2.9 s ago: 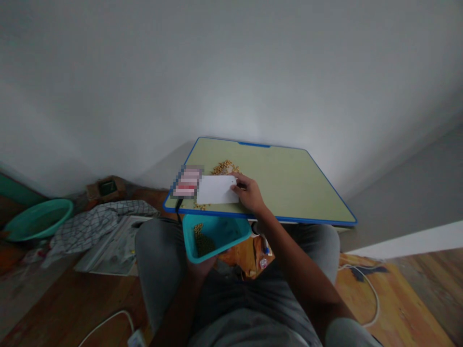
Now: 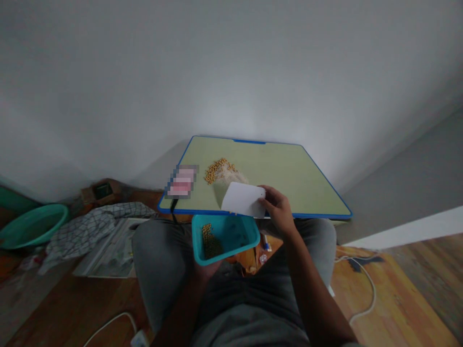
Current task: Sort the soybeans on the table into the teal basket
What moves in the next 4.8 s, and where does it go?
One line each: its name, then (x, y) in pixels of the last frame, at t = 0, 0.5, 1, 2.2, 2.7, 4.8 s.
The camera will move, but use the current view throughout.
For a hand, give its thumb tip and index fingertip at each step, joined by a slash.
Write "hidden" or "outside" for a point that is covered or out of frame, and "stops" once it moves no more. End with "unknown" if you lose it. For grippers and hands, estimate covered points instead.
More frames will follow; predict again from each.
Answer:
white plastic scraper card: (244, 200) (250, 168) (222, 163) (215, 146) (210, 154) (204, 176)
right hand: (258, 199)/(256, 189) (260, 174)/(263, 166) (231, 169)/(229, 153) (229, 143)/(218, 136) (221, 148)/(214, 143) (205, 163)/(197, 164)

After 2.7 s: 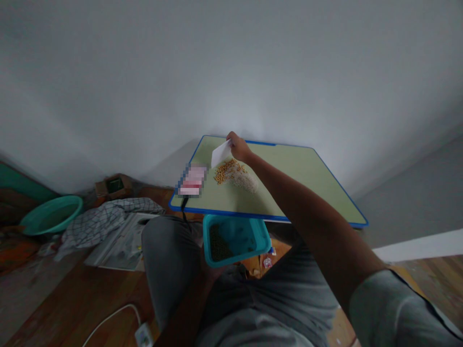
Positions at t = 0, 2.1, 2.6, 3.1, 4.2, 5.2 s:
white plastic scraper card: (221, 153) (215, 175) (218, 180) (222, 178) (309, 182) (295, 200)
teal rectangular basket: (235, 238) hidden (237, 237) hidden (245, 236) (259, 235)
right hand: (232, 147)/(226, 142) (216, 162)/(209, 163) (218, 166)/(211, 167) (221, 165)/(219, 163) (318, 188)/(324, 183) (309, 204)/(311, 198)

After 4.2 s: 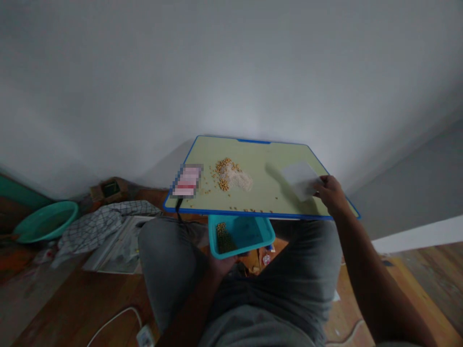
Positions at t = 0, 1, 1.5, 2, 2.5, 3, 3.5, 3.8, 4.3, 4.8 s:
white plastic scraper card: (302, 179) (288, 197) (283, 202) (274, 210) (277, 197) (267, 207) (265, 203) (261, 200) (257, 208) (259, 206)
teal rectangular basket: (240, 234) (254, 233) (254, 233) (245, 234) (225, 233) stops
left hand: (218, 232)/(233, 226) (232, 230)/(248, 226) (230, 228)/(247, 227) (221, 229)/(233, 223) (204, 233)/(216, 224) stops
right hand: (310, 185)/(315, 180) (301, 200)/(304, 195) (295, 203)/(296, 197) (285, 210)/(286, 202) (289, 198)/(293, 191) (279, 205)/(280, 198) (276, 202)/(278, 196) (273, 200)/(275, 194) (269, 206)/(269, 199) (270, 203)/(270, 196)

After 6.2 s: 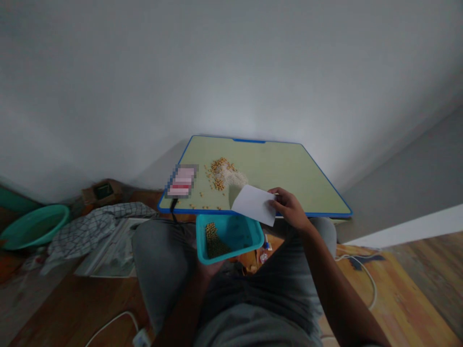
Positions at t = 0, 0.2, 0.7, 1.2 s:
white plastic scraper card: (255, 204) (254, 198) (242, 190) (240, 203)
right hand: (267, 203)/(268, 196) (267, 198)/(268, 193) (255, 189)/(253, 184) (252, 197)/(246, 191)

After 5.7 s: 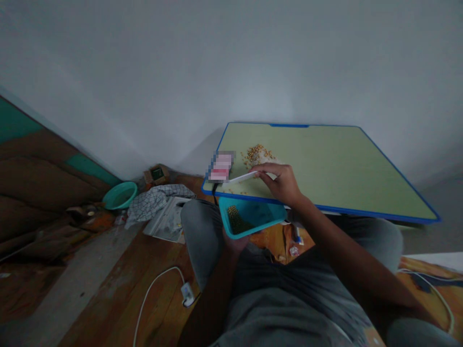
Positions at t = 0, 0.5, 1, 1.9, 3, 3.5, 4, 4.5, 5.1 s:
white plastic scraper card: (242, 178) (244, 183) (253, 197) (280, 170) (248, 175) (362, 183) (415, 212) (364, 206) (310, 183)
teal rectangular basket: hidden (250, 214) (251, 214) (252, 215) (254, 216) (262, 219) (292, 222) (328, 225) (272, 212)
right hand: (255, 173)/(247, 175) (255, 180)/(249, 181) (268, 190)/(261, 193) (293, 173)/(296, 169) (256, 176)/(264, 170) (379, 189)/(403, 189) (440, 214)/(462, 220) (389, 207)/(395, 203) (331, 183)/(335, 175)

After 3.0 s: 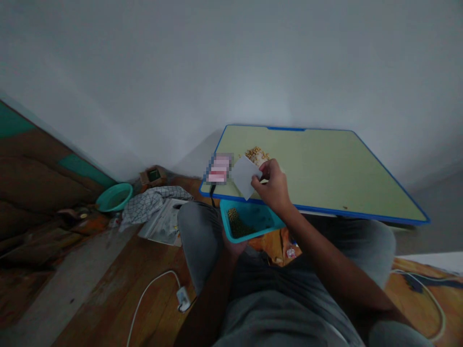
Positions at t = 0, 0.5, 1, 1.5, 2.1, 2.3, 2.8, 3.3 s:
white plastic scraper card: (245, 177) (356, 185) (407, 214) (358, 208) (307, 185) (278, 179) (255, 172) (252, 183)
teal rectangular basket: (252, 218) (260, 222) (289, 224) (324, 227) (270, 214) (249, 212) (244, 212) (243, 214)
right hand: (254, 178)/(261, 172) (373, 192)/(394, 192) (430, 216)/(451, 222) (382, 209)/(388, 205) (327, 186)/(330, 178) (295, 179)/(297, 170) (270, 172)/(269, 162) (266, 178)/(261, 170)

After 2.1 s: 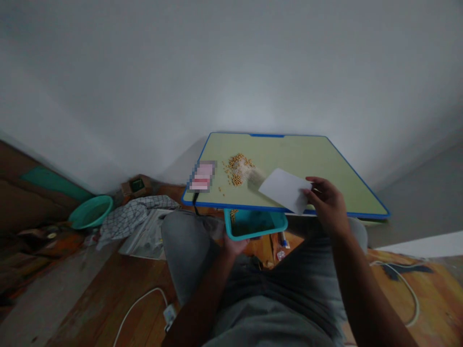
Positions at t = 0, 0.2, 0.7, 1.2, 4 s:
white plastic scraper card: (285, 190) (259, 186) (238, 180) (235, 190) (228, 154)
teal rectangular basket: (255, 220) (235, 219) (230, 219) (229, 221) hidden
left hand: (232, 217)/(249, 214) (214, 217)/(228, 212) (211, 217)/(226, 210) (210, 217)/(224, 209) unknown
right hand: (302, 190)/(305, 182) (274, 184)/(275, 175) (251, 179)/(250, 169) (248, 185)/(243, 177) (243, 150)/(231, 148)

